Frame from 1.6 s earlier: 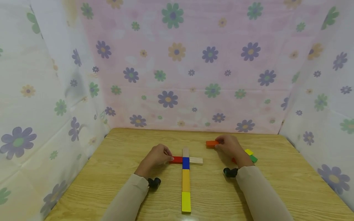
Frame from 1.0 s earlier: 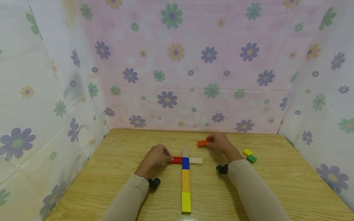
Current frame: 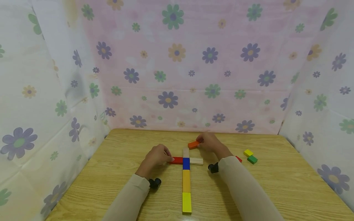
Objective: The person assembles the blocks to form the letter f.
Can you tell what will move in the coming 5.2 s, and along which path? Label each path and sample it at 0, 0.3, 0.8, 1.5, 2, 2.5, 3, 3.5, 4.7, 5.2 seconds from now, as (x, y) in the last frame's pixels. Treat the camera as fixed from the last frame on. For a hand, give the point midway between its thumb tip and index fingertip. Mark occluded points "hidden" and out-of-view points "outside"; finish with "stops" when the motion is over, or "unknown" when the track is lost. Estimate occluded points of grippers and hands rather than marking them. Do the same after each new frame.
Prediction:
right hand: (200, 144) (200, 144) (199, 144) (198, 144) (197, 143) (198, 144) (199, 143) (198, 143) (203, 141) (212, 141)

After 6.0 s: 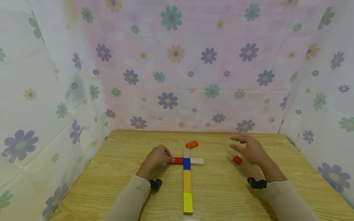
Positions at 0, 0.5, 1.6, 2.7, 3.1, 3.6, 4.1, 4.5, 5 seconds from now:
small red block: (237, 160) (237, 160) (237, 160) (236, 159) (236, 159) (236, 154) (228, 150) (222, 146) (217, 145)
right hand: (234, 143) (241, 149) (242, 162) (241, 162) (241, 161) (240, 156) (232, 151) (227, 148) (221, 146)

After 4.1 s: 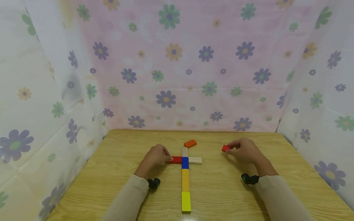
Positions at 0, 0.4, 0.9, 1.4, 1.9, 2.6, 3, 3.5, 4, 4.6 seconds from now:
small red block: (226, 149) (220, 145) (215, 144) (208, 143) (203, 142) (201, 143) stops
right hand: (230, 150) (225, 147) (219, 145) (212, 145) (207, 144) stops

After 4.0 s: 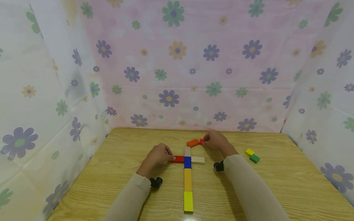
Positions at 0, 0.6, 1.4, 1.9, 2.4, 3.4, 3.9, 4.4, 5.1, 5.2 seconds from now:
right hand: (207, 143) (208, 142) (220, 142) (230, 142) (243, 144) (254, 152) stops

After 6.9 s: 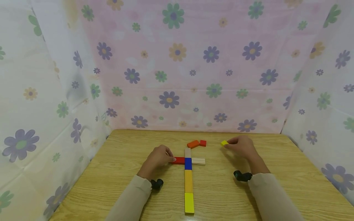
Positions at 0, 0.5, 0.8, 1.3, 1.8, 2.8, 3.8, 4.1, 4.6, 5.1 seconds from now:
small yellow block: (225, 143) (218, 144) (214, 145) (212, 146) stops
right hand: (229, 145) (222, 145) (219, 146) (217, 147) stops

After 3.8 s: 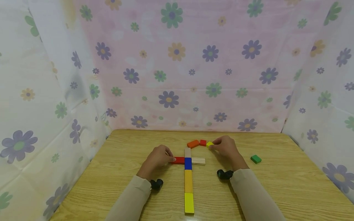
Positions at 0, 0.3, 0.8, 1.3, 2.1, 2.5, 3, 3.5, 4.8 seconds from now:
right hand: (215, 146) (215, 146) (215, 146) (215, 145) (227, 144) (237, 146) (252, 148) (260, 155) (260, 161)

